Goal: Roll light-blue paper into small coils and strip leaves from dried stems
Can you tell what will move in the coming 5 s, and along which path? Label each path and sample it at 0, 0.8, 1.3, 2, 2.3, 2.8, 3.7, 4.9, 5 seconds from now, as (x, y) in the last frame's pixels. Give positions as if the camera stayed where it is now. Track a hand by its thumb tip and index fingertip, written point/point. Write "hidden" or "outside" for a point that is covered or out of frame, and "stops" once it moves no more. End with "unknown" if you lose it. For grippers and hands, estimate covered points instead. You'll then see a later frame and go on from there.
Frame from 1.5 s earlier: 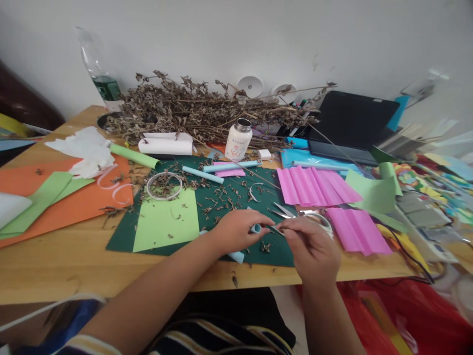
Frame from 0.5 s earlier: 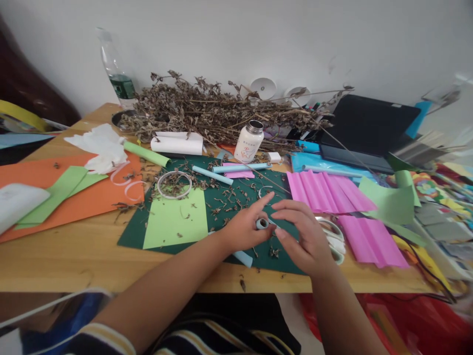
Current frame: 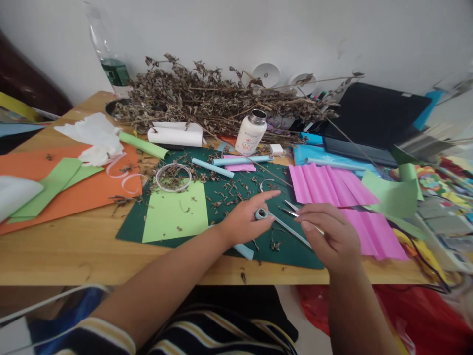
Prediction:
light-blue rolled paper tube: (260, 214) (261, 219) (270, 233) (274, 233) (273, 233) (281, 237) (275, 228) (241, 188) (239, 184)
dried leaf sprig: hidden hidden hidden hidden hidden hidden (209, 171) (259, 196) (256, 195)
left hand: (273, 218)/(278, 193) (282, 221)/(284, 222) (281, 240)/(285, 243) (285, 241)/(289, 241) (287, 247)/(288, 245) (289, 246)/(293, 242) (284, 238)/(286, 234) (251, 191)/(250, 193) (249, 186)/(247, 190)
right hand: (299, 228)/(292, 224) (288, 243)/(285, 245) (282, 228)/(276, 228) (293, 240)/(280, 235) (279, 241)/(273, 239) (255, 172)/(250, 179) (216, 170)/(217, 172) (252, 200)/(253, 201) (252, 200)/(252, 201)

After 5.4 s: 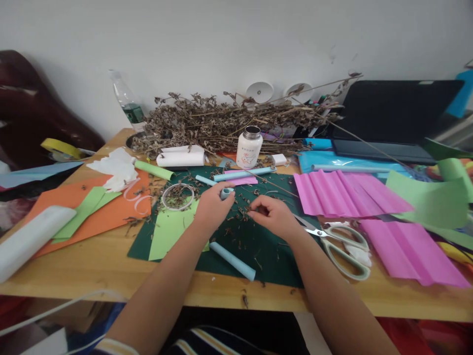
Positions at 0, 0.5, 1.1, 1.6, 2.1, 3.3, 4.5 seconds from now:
light-blue rolled paper tube: (226, 193) (235, 205) (231, 200) (228, 202) (232, 204) (243, 215) (258, 234)
dried leaf sprig: (248, 210) (250, 205) (257, 198) (250, 200) (253, 199) (265, 202) hidden
left hand: (231, 193)/(232, 187) (246, 206)/(247, 208) (247, 200)/(245, 201) (246, 197)/(244, 199) (248, 200)/(247, 201) (260, 213)/(261, 208) (270, 234)/(272, 236)
right hand: (250, 213)/(252, 213) (251, 209)/(253, 210) (257, 203)/(258, 199) (254, 205)/(251, 197) (254, 204)/(249, 197) (267, 201)/(265, 199) (266, 229)/(251, 228)

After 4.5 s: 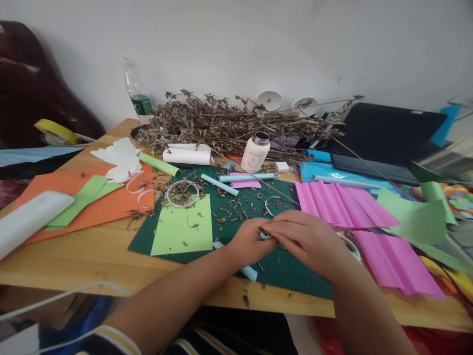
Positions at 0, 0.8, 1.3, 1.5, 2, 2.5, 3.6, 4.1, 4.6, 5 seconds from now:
light-blue rolled paper tube: (265, 236) (267, 233) (266, 236) (267, 237) (266, 236) (270, 237) (254, 206) (267, 231) (282, 252) (278, 246)
left hand: (276, 236)/(278, 239) (282, 237)/(281, 240) (278, 239)/(278, 242) (279, 240)/(279, 242) (279, 241)/(279, 243) (282, 244)/(279, 245) (262, 209)/(265, 207) (274, 236)/(271, 232) (285, 259)/(280, 250) (284, 252)/(277, 244)
right hand: (277, 232)/(260, 229) (287, 235)/(272, 236) (272, 230)/(270, 228) (272, 233)/(270, 235) (273, 241)/(267, 237) (275, 243)/(269, 246) (265, 189)/(252, 206) (257, 151)/(250, 157) (217, 179)/(220, 178) (218, 169)/(220, 169)

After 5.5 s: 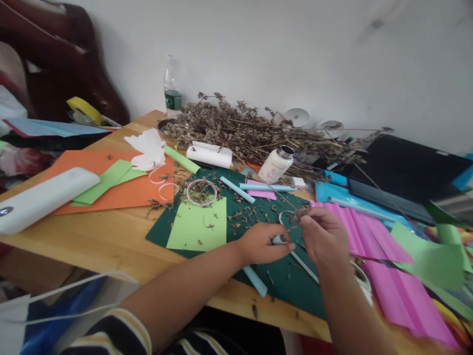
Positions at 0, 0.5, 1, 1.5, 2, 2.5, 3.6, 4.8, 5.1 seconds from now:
light-blue rolled paper tube: (279, 240) (275, 229) (270, 222) (269, 220) (263, 211) (266, 214) (270, 221) (270, 226) (274, 227)
dried leaf sprig: (302, 212) (295, 221) (304, 223) (292, 223) (289, 223) (290, 225) (286, 226) (289, 224) (297, 230)
left hand: (293, 246)/(289, 248) (289, 233)/(284, 237) (282, 226)/(279, 230) (280, 223)/(278, 225) (276, 213)/(270, 204) (275, 214)/(276, 211) (282, 224)/(280, 226) (292, 229)/(286, 228) (295, 237)/(293, 230)
right hand: (299, 217)/(306, 215) (293, 225)/(299, 223) (306, 225)/(310, 224) (297, 227)/(304, 221) (292, 228)/(294, 225) (292, 228)/(294, 227) (288, 228)/(288, 228) (294, 234)/(289, 224) (298, 235)/(299, 228)

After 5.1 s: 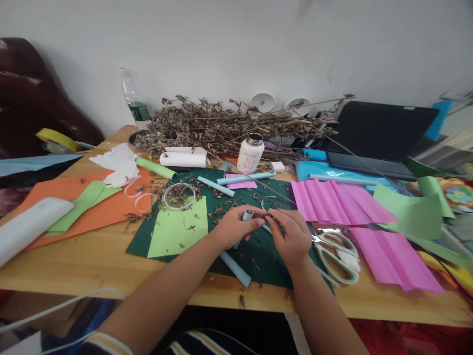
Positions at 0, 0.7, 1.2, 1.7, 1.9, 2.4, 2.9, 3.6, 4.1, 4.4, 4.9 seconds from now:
light-blue rolled paper tube: (247, 217) (252, 223) (257, 230) (260, 235) (261, 232) (265, 238) (271, 245) (219, 203) (240, 209) stops
dried leaf sprig: (267, 215) (271, 211) (260, 227) hidden hidden hidden hidden hidden hidden hidden hidden
left hand: (265, 222)/(266, 215) (269, 231)/(272, 211) (271, 233)/(277, 227) (270, 238)/(276, 231) (268, 236)/(272, 233) (272, 245)/(270, 242) (277, 257)/(275, 254) (232, 197)/(233, 204) (251, 211)/(254, 191) (247, 211)/(256, 198) (245, 209)/(249, 204)
right hand: (270, 219)/(266, 212) (274, 214)/(269, 210) (266, 231)/(262, 231) (266, 237)/(258, 233) (268, 245)/(262, 240) (266, 251)/(260, 243) (245, 194)/(240, 194) (244, 199)/(244, 198) (251, 204)/(252, 204) (251, 204)/(251, 203) (250, 204)/(248, 201)

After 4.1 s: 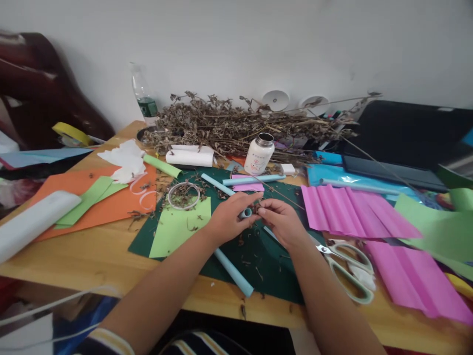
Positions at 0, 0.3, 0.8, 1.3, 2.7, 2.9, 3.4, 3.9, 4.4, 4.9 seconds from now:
light-blue rolled paper tube: (246, 213) (249, 217) (246, 216) (239, 205) (236, 208) (236, 208) (244, 211) (246, 217) (238, 208) (235, 214)
dried leaf sprig: (256, 207) (259, 211) (255, 210) (257, 207) (252, 206) (254, 206) (258, 205) (258, 207) (261, 209) (264, 215)
left hand: (258, 217)/(263, 195) (254, 216)/(265, 203) (252, 214)/(256, 209) (255, 207)/(253, 207) (253, 207)/(251, 207) (252, 208)/(251, 208) (255, 211)/(262, 195) (252, 214)/(260, 202) (252, 207)/(252, 209) (257, 213)/(252, 216)

